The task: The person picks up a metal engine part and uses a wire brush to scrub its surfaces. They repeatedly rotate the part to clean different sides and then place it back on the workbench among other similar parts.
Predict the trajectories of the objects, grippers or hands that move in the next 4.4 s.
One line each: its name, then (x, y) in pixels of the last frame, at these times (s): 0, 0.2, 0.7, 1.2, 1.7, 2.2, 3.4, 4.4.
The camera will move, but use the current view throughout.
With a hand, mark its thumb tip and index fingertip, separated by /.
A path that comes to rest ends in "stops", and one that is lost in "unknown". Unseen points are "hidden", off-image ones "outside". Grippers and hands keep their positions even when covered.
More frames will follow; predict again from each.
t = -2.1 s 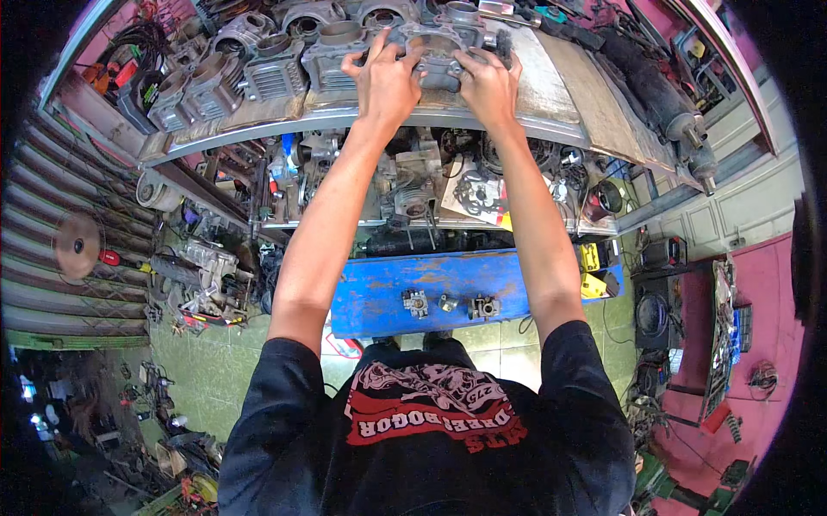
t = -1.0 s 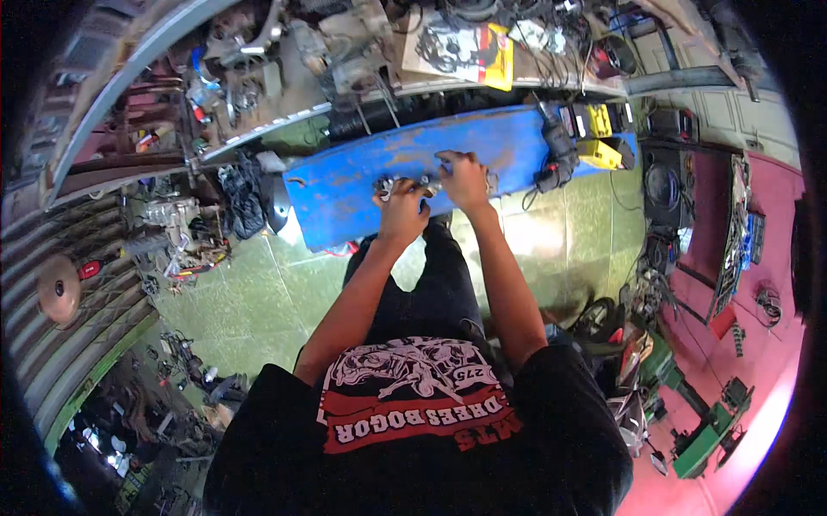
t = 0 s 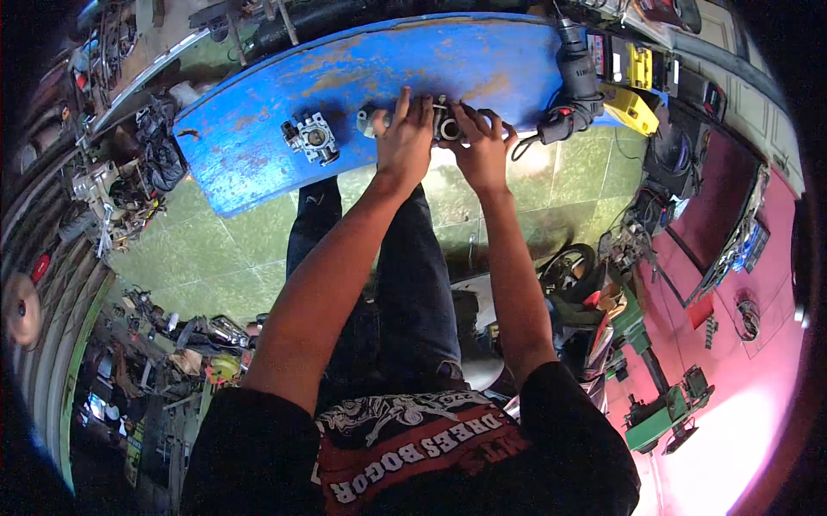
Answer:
large silver carburetor: (445, 124) (449, 117) (450, 97) (462, 98) (504, 112) hidden hidden hidden
left hand: (423, 136)/(427, 98) (426, 127)/(434, 95) (429, 110)/(441, 77) (424, 99)/(444, 83) (428, 90)/(456, 56) unknown
right hand: (441, 144)/(453, 102) (442, 139)/(458, 98) (446, 126)/(470, 87) (456, 126)/(476, 96) (481, 131)/(511, 88) unknown

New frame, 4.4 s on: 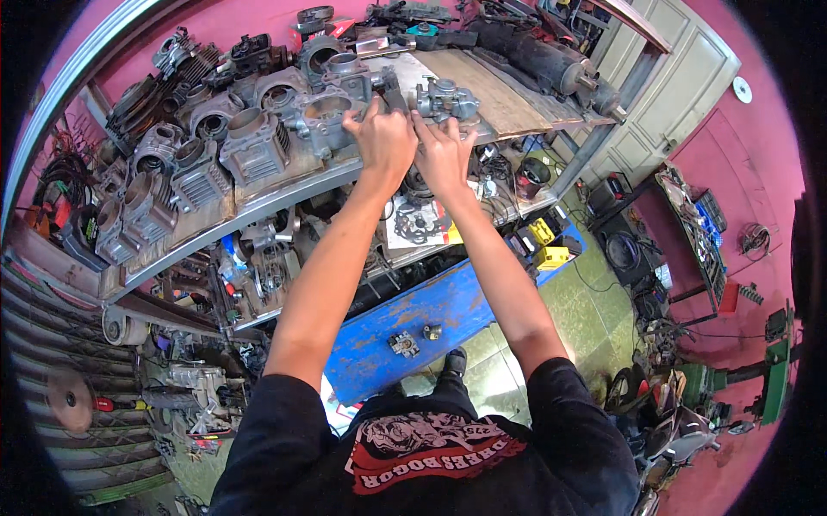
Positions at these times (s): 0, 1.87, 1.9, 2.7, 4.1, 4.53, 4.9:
wire brush with dark handle: (393, 93) (429, 95) (439, 93) (481, 107) (441, 119) (442, 127) (446, 132)
left hand: (406, 118)/(399, 122) (413, 173)/(400, 150) (418, 164)/(404, 137) (430, 120)/(417, 87) stops
right hand: (415, 142)/(416, 114) (425, 146)/(449, 129) (433, 142)/(458, 125) (475, 154)/(490, 120) (455, 172)/(453, 133) (463, 182)/(457, 145) (464, 185)/(460, 148)

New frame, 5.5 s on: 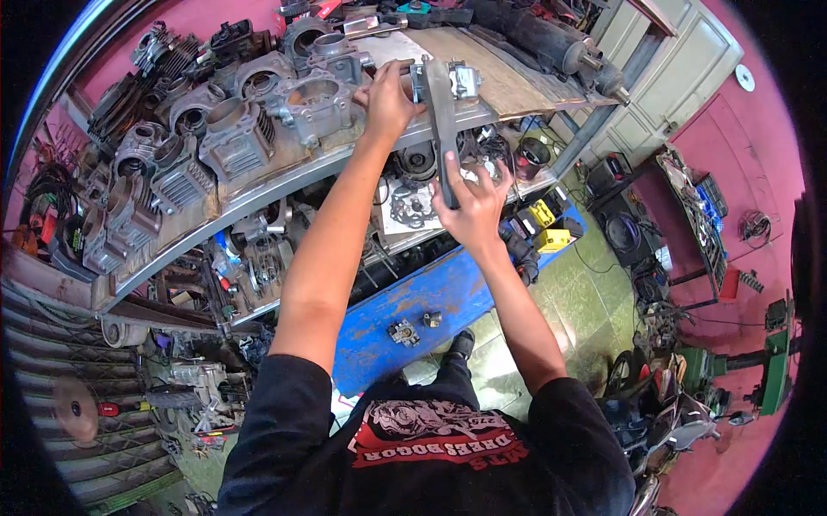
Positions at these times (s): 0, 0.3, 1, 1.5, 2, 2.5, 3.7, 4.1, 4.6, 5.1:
wire brush with dark handle: (442, 126) (444, 102) (452, 101) (450, 122) (487, 115) (494, 105) (476, 125) (474, 120) (471, 125) (476, 129)
right hand: (439, 186)/(447, 149) (437, 164)/(447, 125) (438, 158)/(453, 116) (437, 179)/(451, 138) (468, 170)/(490, 136) (474, 147)/(495, 120) (458, 186)/(479, 148) (455, 170)/(476, 136) (455, 179)/(475, 143) (463, 179)/(481, 145)

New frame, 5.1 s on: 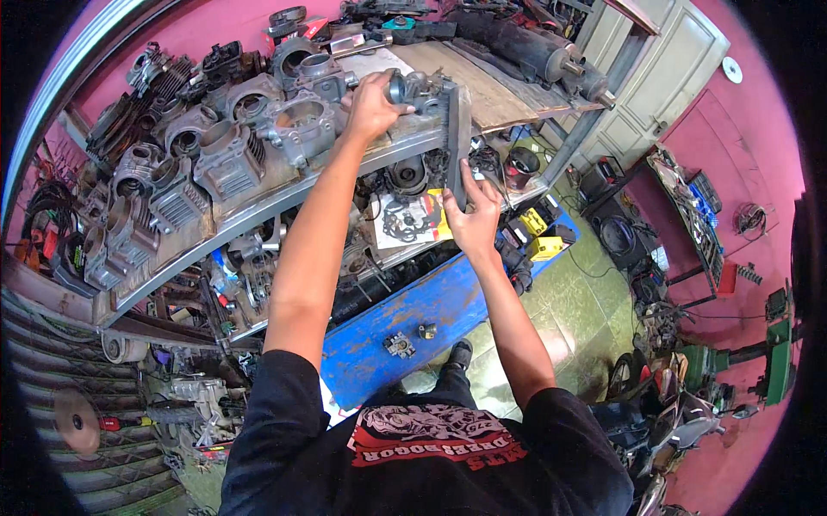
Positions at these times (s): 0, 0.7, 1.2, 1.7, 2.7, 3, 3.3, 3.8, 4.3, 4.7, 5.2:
wire brush with dark handle: (459, 144) (430, 124) (436, 107) (431, 127) (444, 112) (466, 120) (471, 123) (453, 145) stops
left hand: (411, 111)/(391, 72) (393, 121)/(392, 82) (403, 119)/(403, 78) (404, 119)/(406, 81) (410, 121)/(406, 80) (410, 119)/(404, 77) (408, 119)/(407, 78) (404, 121)/(398, 79) (402, 118)/(398, 80) (398, 110)/(421, 78) (434, 107)/(421, 77)
right hand: (448, 193)/(464, 159) (420, 170)/(437, 132) (422, 160)/(438, 124) (414, 182)/(430, 144) (426, 163)/(444, 127) (446, 159)/(469, 130) (450, 150)/(471, 130) (431, 188)/(452, 161) (443, 183)/(464, 154) (449, 188)/(467, 155) (442, 189)/(461, 157)

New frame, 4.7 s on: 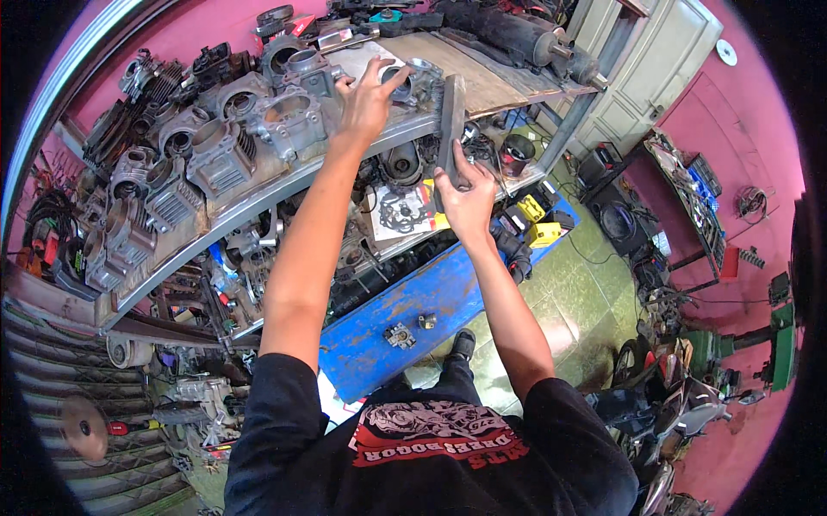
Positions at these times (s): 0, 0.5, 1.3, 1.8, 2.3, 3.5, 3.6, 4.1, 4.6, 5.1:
wire brush with dark handle: (451, 132) (446, 133) (437, 130) (443, 140) (429, 114) (439, 104) (443, 108) (429, 123) (456, 108) (433, 138)
left hand: (386, 101)/(407, 68) (421, 96)/(407, 67) (404, 94)/(379, 70) (400, 92)/(384, 56) (401, 99)/(385, 59) (402, 103)/(389, 63) (406, 102)/(394, 63) (399, 102)/(389, 63) (398, 102)/(394, 62) (402, 101)/(387, 63)
right hand: (438, 174)/(455, 141) (432, 176)/(450, 143) (422, 183)/(439, 148) (428, 190)/(447, 155) (427, 169)/(433, 132) (428, 155)/(445, 119) (424, 155)/(445, 122) (419, 178)/(436, 141) (431, 147)/(455, 119) (413, 177)/(433, 148)

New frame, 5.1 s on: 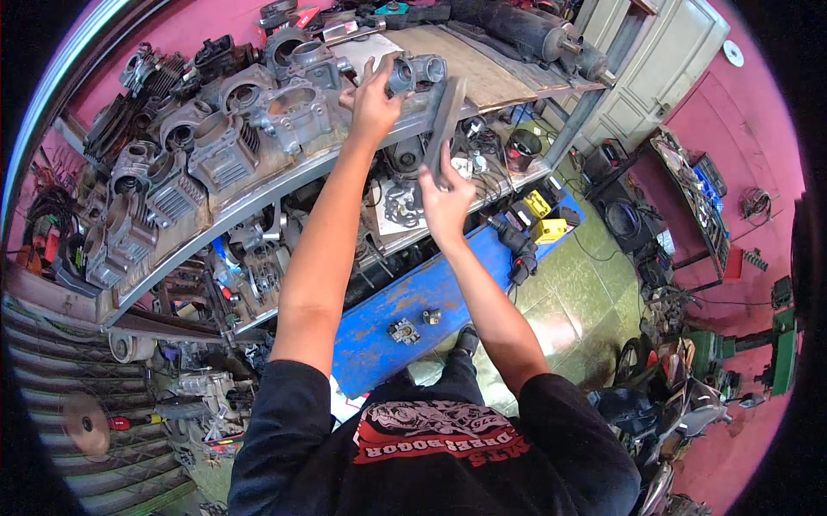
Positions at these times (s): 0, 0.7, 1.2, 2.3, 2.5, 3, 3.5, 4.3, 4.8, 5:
wire brush with dark handle: (443, 132) (437, 108) (469, 100) (453, 111) (450, 116) (446, 107) (408, 107) (417, 122) (438, 101) (417, 129)
left hand: (412, 93)/(396, 54) (405, 97)/(399, 56) (402, 96)/(397, 56) (403, 91)/(393, 51) (419, 81)/(389, 53) (401, 99)/(372, 60) (396, 103)/(374, 71) (404, 109)/(387, 73) stops
right hand: (422, 171)/(443, 142) (421, 156)/(438, 118) (449, 137)/(469, 111) (445, 158)/(463, 125) (438, 161)/(456, 128) (432, 161)/(450, 124) (421, 165)/(417, 125) (417, 183)/(418, 143) (423, 160)/(436, 123) (406, 185)/(414, 149)

